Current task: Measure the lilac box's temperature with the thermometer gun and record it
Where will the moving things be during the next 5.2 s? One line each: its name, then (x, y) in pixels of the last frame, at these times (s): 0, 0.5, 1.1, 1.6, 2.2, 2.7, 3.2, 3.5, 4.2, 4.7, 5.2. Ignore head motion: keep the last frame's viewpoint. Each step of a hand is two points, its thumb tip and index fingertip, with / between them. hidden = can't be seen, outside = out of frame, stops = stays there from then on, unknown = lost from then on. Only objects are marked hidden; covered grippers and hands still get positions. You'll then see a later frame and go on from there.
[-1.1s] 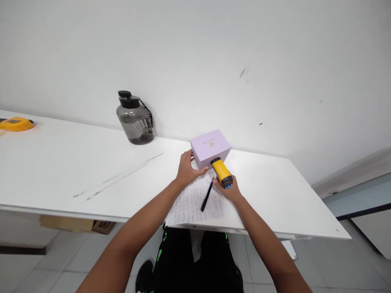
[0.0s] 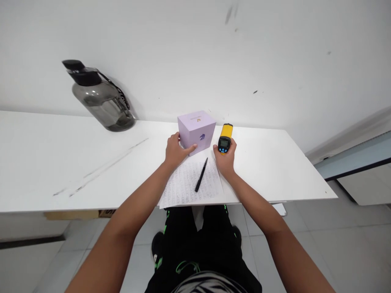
yellow thermometer gun: (225, 139) (228, 139) (227, 139) (225, 137) (226, 138) (217, 143) (216, 142) (220, 148) stops
black pen: (201, 175) (201, 175) (201, 175) (201, 175) (201, 175) (201, 175) (201, 175) (202, 176) (238, 185) (240, 170) (236, 170)
right hand: (215, 145)/(227, 139) (217, 142)/(230, 138) (215, 144)/(229, 137) (217, 143)/(225, 133) (220, 146)/(227, 135) (219, 152)/(220, 142) (213, 153)/(208, 148) (211, 165)/(199, 164) (218, 173)/(226, 175) (218, 165)/(221, 177) (216, 171)/(222, 181)

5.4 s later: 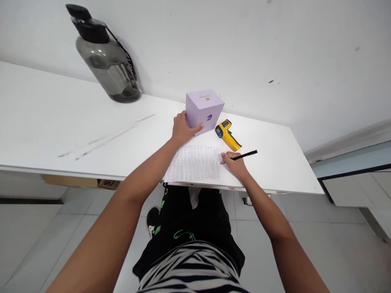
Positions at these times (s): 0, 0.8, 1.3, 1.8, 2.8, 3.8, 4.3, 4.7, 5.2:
yellow thermometer gun: (227, 134) (227, 134) (227, 134) (227, 134) (227, 134) (224, 129) (231, 127) (221, 133) (220, 133)
black pen: (240, 156) (239, 156) (240, 156) (241, 157) (213, 158) (207, 158) stops
right hand: (221, 154)/(225, 165) (221, 154)/(224, 165) (222, 153)/(227, 164) (223, 153)/(229, 163) (220, 153)/(220, 142) (223, 135)/(231, 127) (219, 135)/(222, 133) (211, 143)/(211, 137) (210, 143)/(212, 142)

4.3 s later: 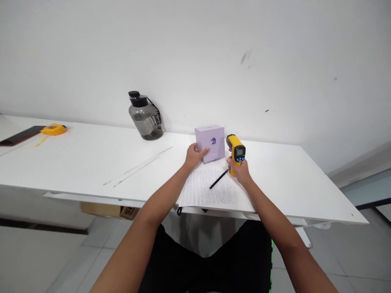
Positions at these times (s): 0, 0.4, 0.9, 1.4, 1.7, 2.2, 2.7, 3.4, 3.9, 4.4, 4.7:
yellow thermometer gun: (236, 151) (229, 157) (228, 157) (228, 156) (228, 156) (227, 156) (228, 156) (240, 144) (240, 151) (236, 152) (240, 156)
left hand: (210, 148)/(204, 145) (215, 153)/(201, 147) (214, 155)/(201, 147) (213, 156)/(200, 147) (213, 155)/(201, 147) (212, 154)/(201, 146) (213, 154)/(202, 146) (208, 149)/(199, 144) stops
right hand: (227, 159)/(230, 157) (220, 166)/(221, 161) (220, 166)/(222, 165) (219, 167)/(220, 165) (218, 168)/(221, 167) (218, 167)/(219, 164) (219, 167)/(222, 165) (230, 152)/(231, 147) (232, 159)/(241, 155) (236, 159)/(237, 151) (228, 171)/(226, 171)

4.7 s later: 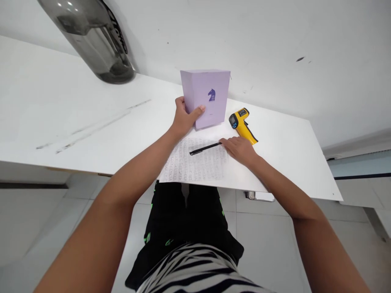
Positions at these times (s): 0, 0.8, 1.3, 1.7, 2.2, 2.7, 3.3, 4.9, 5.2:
lilac box: (206, 98) (208, 97) (209, 96) (209, 96) (209, 97) (209, 96) (209, 96) (215, 103) (212, 105)
black pen: (206, 148) (256, 158) (249, 158) (249, 161) (249, 160) (249, 158) (252, 158) (212, 151) (208, 144)
left hand: (201, 107)/(189, 98) (202, 108)/(189, 97) (205, 110)/(190, 98) (205, 110)/(190, 97) (205, 110)/(191, 98) (206, 110)/(191, 97) (206, 110)/(191, 96) (212, 122)/(196, 97) (211, 121)/(191, 88)
right hand: (223, 143)/(220, 141) (229, 147)/(232, 161) (224, 154)/(234, 165) (224, 154)/(238, 164) (224, 153)/(235, 165) (224, 153)/(237, 164) (225, 151)/(237, 164) (227, 148)/(225, 139) (230, 142)/(228, 137)

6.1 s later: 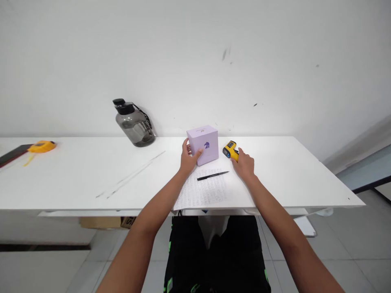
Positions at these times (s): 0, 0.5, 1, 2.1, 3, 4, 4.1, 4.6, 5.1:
yellow thermometer gun: (231, 151) (208, 149) (210, 155) (209, 156) (210, 156) (210, 156) (210, 156) (234, 143) (234, 143)
right hand: (232, 159)/(237, 149) (208, 163)/(213, 148) (205, 163)/(208, 162) (204, 164)/(209, 162) (204, 163)/(208, 162) (203, 166)/(209, 163) (203, 166)/(209, 163) (224, 149)/(228, 146) (225, 149)/(231, 147)

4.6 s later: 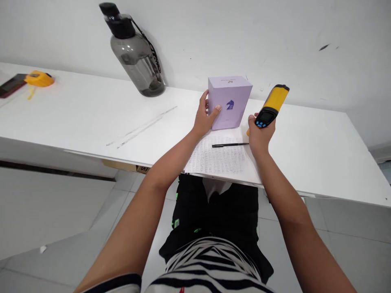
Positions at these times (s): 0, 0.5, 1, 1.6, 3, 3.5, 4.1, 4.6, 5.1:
lilac box: (229, 102) (227, 103) (227, 105) (223, 98) (213, 94) (213, 94) (207, 88) (225, 96) (216, 98)
black pen: (230, 145) (230, 145) (230, 145) (230, 145) (246, 133) (254, 146) (274, 154) (268, 154) (269, 151)
left hand: (217, 107)/(208, 88) (217, 109)/(210, 89) (224, 113)/(215, 94) (222, 107)/(209, 88) (209, 100)/(197, 84) (206, 97)/(198, 85) (209, 97)/(195, 83) (220, 109)/(199, 84) (222, 110)/(198, 86)
right hand: (251, 115)/(257, 111) (251, 115)/(259, 113) (250, 118)/(260, 113) (244, 133)/(252, 118) (233, 134)/(235, 116) (246, 133)/(248, 127) (269, 139)/(247, 152) (248, 148)/(246, 159) (248, 149)/(247, 160)

